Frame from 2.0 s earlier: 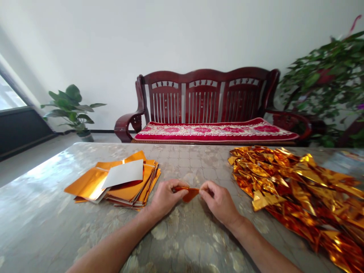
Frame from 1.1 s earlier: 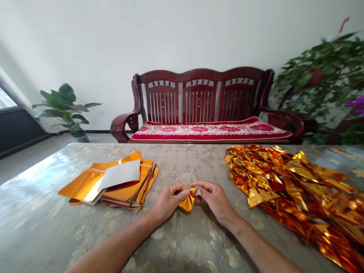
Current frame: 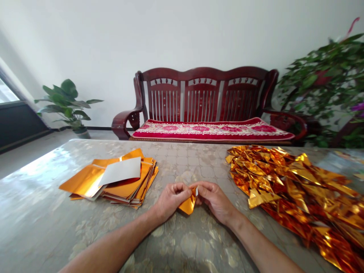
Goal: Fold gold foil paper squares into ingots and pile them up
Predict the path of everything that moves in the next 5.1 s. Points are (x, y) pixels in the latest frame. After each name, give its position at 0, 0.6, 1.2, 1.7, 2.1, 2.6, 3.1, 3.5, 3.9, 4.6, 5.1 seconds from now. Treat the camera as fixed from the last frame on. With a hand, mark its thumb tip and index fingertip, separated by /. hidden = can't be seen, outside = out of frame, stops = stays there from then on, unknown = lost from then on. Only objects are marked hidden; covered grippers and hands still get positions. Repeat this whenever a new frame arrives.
gold foil paper ingot: (189, 202) (189, 206) (188, 203) (188, 202) (188, 201) (189, 200) (190, 197) (189, 200) (189, 200) (191, 188) (190, 190)
left hand: (196, 190)/(189, 200) (198, 194)/(192, 199) (192, 190)/(188, 196) (193, 192)/(191, 197) (195, 188)/(190, 196) (191, 190)/(190, 195) (188, 193)/(190, 198) (189, 189)/(190, 196) (192, 189)/(192, 196) (186, 184)/(187, 184) (185, 183)/(190, 185)
right hand: (196, 187)/(189, 188) (196, 191)/(193, 193) (193, 188)/(192, 189) (194, 185)/(192, 188) (193, 187)/(191, 187) (193, 187)/(192, 187) (193, 187)/(193, 189) (194, 187)/(192, 190) (193, 186)/(194, 191) (199, 181)/(199, 182) (194, 184)/(195, 186)

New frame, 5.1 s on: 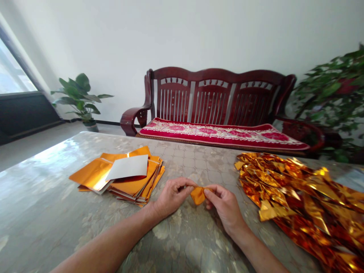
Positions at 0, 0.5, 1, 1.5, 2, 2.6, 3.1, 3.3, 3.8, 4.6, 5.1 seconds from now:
left hand: (193, 187)/(198, 189) (191, 189)/(196, 189) (191, 189)/(193, 190) (186, 188)/(186, 187) (188, 187)/(187, 188) (188, 189)/(193, 192) (189, 190)/(194, 196) (189, 190)/(191, 196) (186, 195)/(195, 197) (188, 195)/(195, 199) (189, 196)/(196, 200)
right hand: (203, 189)/(203, 191) (205, 189)/(204, 190) (206, 188)/(206, 188) (206, 191)/(202, 192) (210, 192)/(208, 184) (208, 196)/(203, 194) (208, 197)/(201, 193) (209, 198)/(199, 194) (208, 197)/(201, 198) (209, 199)/(199, 199) (208, 200)/(199, 201)

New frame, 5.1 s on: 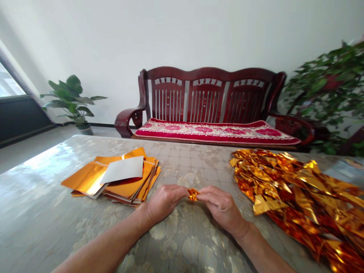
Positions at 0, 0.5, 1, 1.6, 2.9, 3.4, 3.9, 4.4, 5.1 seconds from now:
left hand: (185, 195)/(191, 198) (187, 194)/(192, 197) (186, 191)/(192, 193) (189, 193)/(195, 194) (184, 200)/(189, 201) (186, 204)/(189, 206) (185, 189)/(186, 194) (187, 190)/(191, 187) (181, 190)/(187, 194)
right hand: (203, 197)/(195, 199) (202, 197)/(194, 198) (205, 193)/(196, 192) (204, 194)/(195, 194) (199, 196)/(191, 196) (198, 197)/(192, 204) (204, 191)/(197, 186) (201, 194)/(197, 196) (199, 197)/(193, 196)

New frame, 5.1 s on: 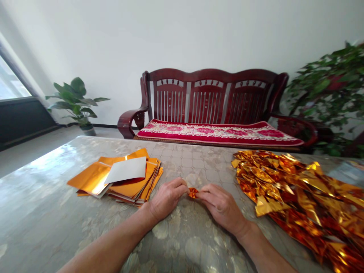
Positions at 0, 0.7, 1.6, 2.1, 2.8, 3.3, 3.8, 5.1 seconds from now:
left hand: (184, 191)/(190, 195) (184, 186)/(185, 190) (188, 194)/(190, 196) (187, 193)/(189, 194) (186, 187)/(187, 192) (185, 185)/(186, 186) (184, 186)/(186, 189) (182, 184)/(186, 186)
right hand: (202, 198)/(195, 196) (211, 192)/(201, 182) (207, 194)/(202, 197) (207, 192)/(202, 193) (211, 190)/(204, 181) (212, 189)/(205, 183) (216, 190)/(209, 184) (215, 195)/(204, 185)

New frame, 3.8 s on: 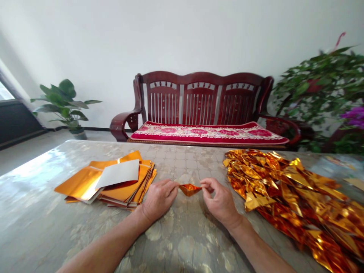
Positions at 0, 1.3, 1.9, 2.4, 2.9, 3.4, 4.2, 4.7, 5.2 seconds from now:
gold foil paper ingot: (189, 190) (189, 189) (186, 189) (190, 188) (190, 187) (206, 168) (281, 164) hidden hidden
left hand: (176, 187)/(179, 189) (175, 185)/(179, 186) (175, 184)/(179, 186) (177, 188)/(184, 187) (180, 190)/(186, 191) (176, 186)/(182, 178) (178, 189)/(183, 190) (177, 192)/(182, 193) (135, 180)/(140, 167)
right hand: (207, 188)/(201, 183) (207, 194)/(196, 184) (201, 193)/(193, 193) (202, 191)/(194, 192) (204, 189)/(197, 191) (219, 174)/(213, 174) (293, 167)/(288, 165) unknown

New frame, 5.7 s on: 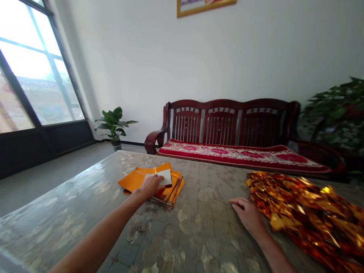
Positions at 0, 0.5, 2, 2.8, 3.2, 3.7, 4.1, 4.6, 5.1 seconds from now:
gold foil square with white back: (160, 178) (160, 176) (216, 210) (214, 213) (215, 212) (210, 192) (168, 169) (167, 178) (168, 178)
gold foil square with white back: hidden hidden hidden (216, 214) (223, 215) (234, 197) (214, 193) (213, 201) (214, 200)
left hand: (164, 185)/(164, 181) (163, 180)/(165, 183) (206, 198)/(210, 192) (204, 197)/(207, 196) (201, 198)/(204, 196) (192, 187)/(195, 182) (171, 172)/(172, 169) (158, 176)/(158, 176) (200, 195)/(203, 195)
right hand: (234, 204)/(229, 203) (234, 204)/(229, 203) (224, 205)/(220, 201) (227, 201)/(224, 206) (234, 199)/(231, 202) (251, 196)/(246, 198) (226, 206)/(222, 208) (215, 218)/(215, 218) (223, 207)/(218, 206)

